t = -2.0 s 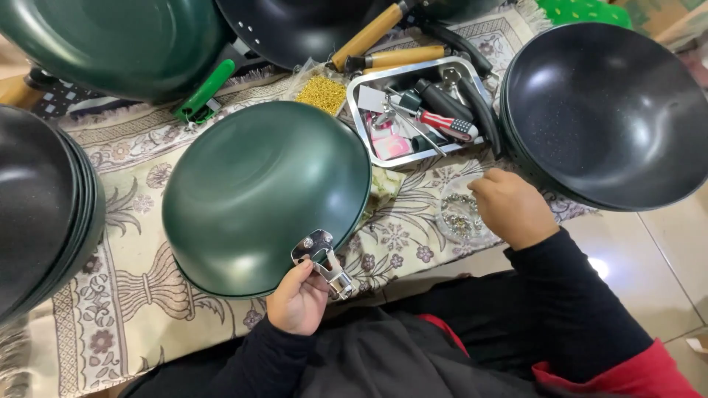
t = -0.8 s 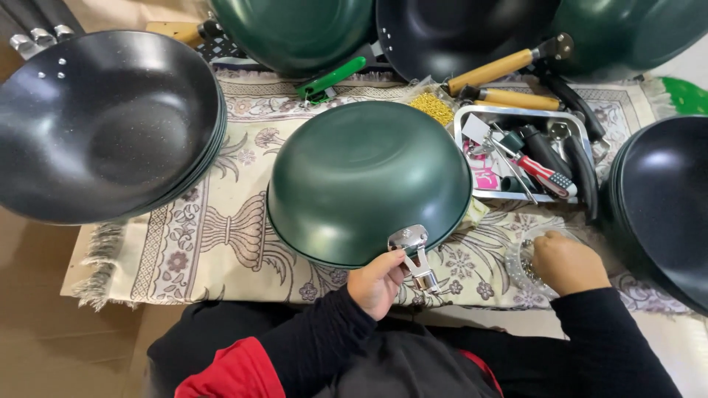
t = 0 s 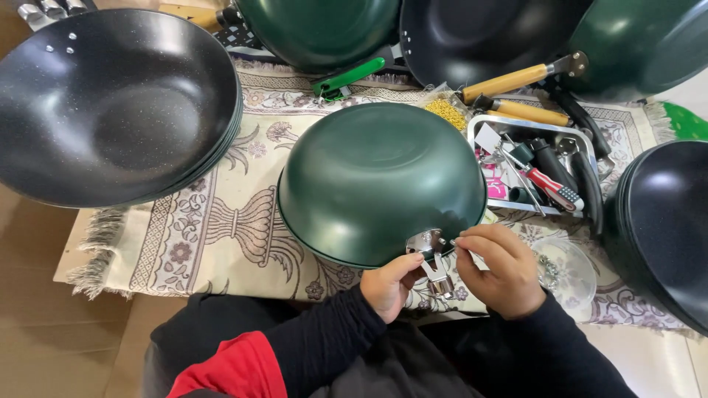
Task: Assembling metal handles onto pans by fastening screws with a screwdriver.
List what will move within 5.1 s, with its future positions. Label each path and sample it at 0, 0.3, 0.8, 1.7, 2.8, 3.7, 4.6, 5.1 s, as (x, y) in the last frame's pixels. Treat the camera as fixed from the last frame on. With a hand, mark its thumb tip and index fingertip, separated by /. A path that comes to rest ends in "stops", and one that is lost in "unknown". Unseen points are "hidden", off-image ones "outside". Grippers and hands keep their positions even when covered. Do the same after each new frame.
shiny metal handle bracket: (430, 260) (430, 265) (429, 265) (432, 259) (438, 257) (440, 258) (447, 263) (439, 263)
small silver screw: (454, 242) (440, 247) (440, 248) (473, 236) (460, 248) (449, 245) hidden hidden
left hand: (431, 251)/(425, 248) (428, 252)/(421, 246) (429, 254)/(421, 251) (428, 251)/(420, 249) (434, 245)/(425, 240) (435, 253)/(429, 239) (433, 259)/(414, 273) (427, 258)/(421, 245)
right hand: (457, 241)/(456, 242) (444, 248)/(446, 250) (443, 246)/(446, 251) (481, 233)/(480, 233) (463, 246)/(463, 243) (452, 248)/(452, 246) (491, 268)/(485, 265) (546, 250)/(542, 241)

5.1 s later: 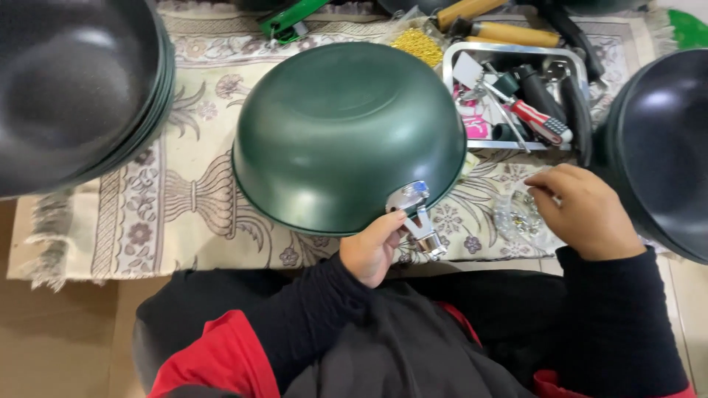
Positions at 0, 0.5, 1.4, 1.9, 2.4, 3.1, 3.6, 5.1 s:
green pan without handle: (348, 138) (351, 140) (353, 144) (346, 148) stops
shiny metal handle bracket: (416, 218) (413, 218) (423, 221) (427, 226) stops
small silver nut: hidden hidden hidden (451, 207) (432, 207) stops
left hand: (402, 214)/(395, 201) (402, 214)/(392, 181) (412, 212)/(403, 202) (425, 215)/(410, 210) (425, 216)/(416, 202) (428, 212)/(420, 216) (427, 211)/(418, 210) (431, 218)/(422, 192)
right hand: (532, 191)/(527, 183) (541, 223)/(532, 224) (532, 226)/(534, 226) (454, 207)/(457, 204) (441, 203)/(442, 201) (427, 215)/(430, 213) (434, 208)/(435, 209) (432, 205)/(435, 201)

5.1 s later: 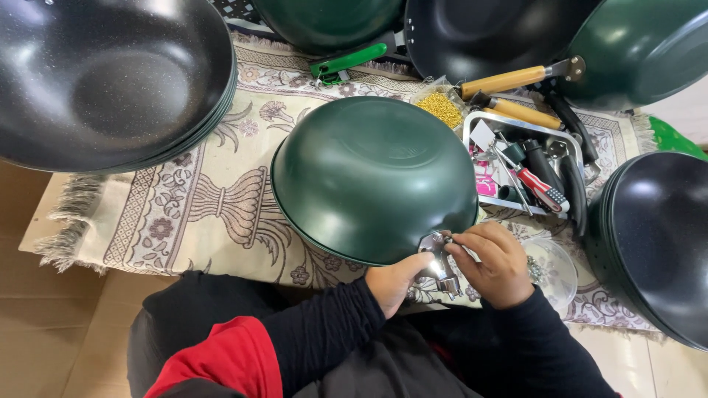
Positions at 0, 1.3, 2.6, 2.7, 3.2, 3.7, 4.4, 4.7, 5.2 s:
left hand: (446, 252)/(438, 228) (440, 257)/(435, 245) (444, 250)/(441, 230) (445, 253)/(442, 239) (452, 254)/(446, 242) (446, 254)/(441, 240) (444, 258)/(440, 241) (442, 255)/(438, 232) (441, 256)/(436, 232)
right hand: (448, 240)/(452, 236) (448, 244)/(452, 237) (449, 244)/(459, 247) (462, 250)/(464, 241) (454, 245)/(454, 239) stops

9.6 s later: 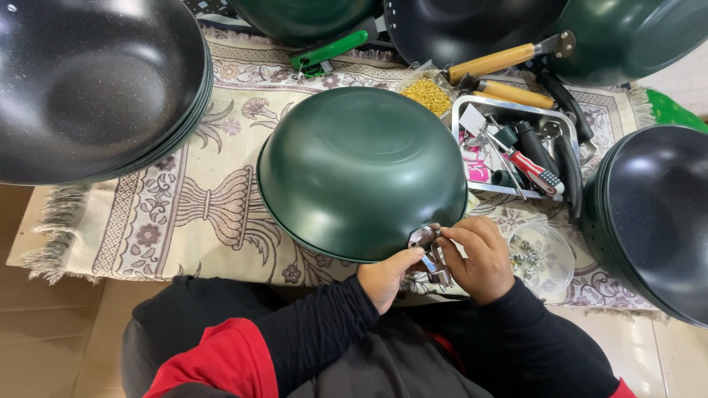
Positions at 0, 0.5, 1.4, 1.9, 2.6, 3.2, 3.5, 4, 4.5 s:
green pan without handle: (362, 175) (362, 176) (367, 174) (369, 173) (381, 170) (397, 174) (401, 178) (401, 178) (390, 177)
shiny metal handle bracket: (430, 253) (430, 255) (430, 255) (428, 249) (451, 237) (466, 252) stops
left hand: (432, 243)/(428, 227) (433, 244)/(432, 234) (428, 248)/(427, 240) (426, 248)/(423, 245) (455, 301)/(458, 296) (438, 248)/(445, 242) (436, 242)/(445, 240) (436, 238)/(445, 240) (435, 235)/(441, 235)
right hand: (441, 233)/(444, 229) (441, 236)/(441, 231) (442, 243)/(441, 223) (439, 232)/(451, 225) (464, 222)/(472, 214) (491, 233)/(500, 218) (548, 236)/(545, 230) (526, 256)/(525, 264) (516, 253)/(515, 251)

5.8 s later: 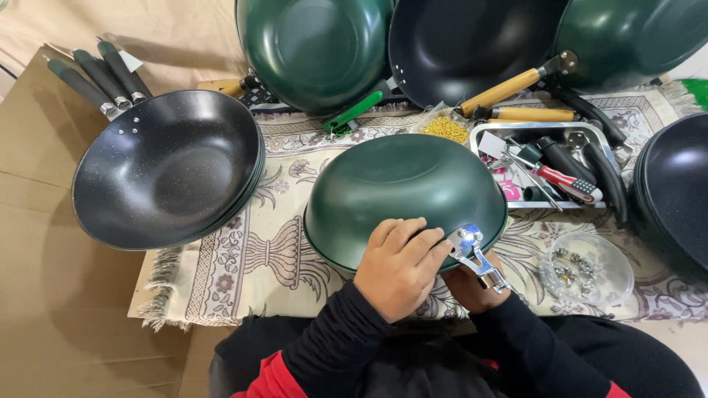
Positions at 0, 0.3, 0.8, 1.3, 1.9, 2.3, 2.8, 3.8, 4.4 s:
green pan without handle: (405, 203) (407, 204) (412, 204) (412, 206) (419, 210) (423, 205) (427, 201) (422, 201) (419, 204)
shiny metal handle bracket: (477, 256) (479, 256) (485, 257) (485, 257) (490, 265) (490, 261) (498, 258) stops
left hand: (434, 252)/(449, 246) (440, 253)/(451, 246) (445, 253)/(456, 247) (451, 249)/(463, 245) (468, 261)/(469, 259) (452, 255)/(469, 257) (458, 251)/(477, 253) stops
right hand: (436, 255)/(439, 252) (439, 260)/(441, 255) (456, 264)/(459, 257) (469, 275)/(479, 278) (489, 260)/(478, 270) (565, 249)/(556, 238) (574, 262)/(563, 267) (610, 276)/(605, 281) (597, 274)/(592, 278)

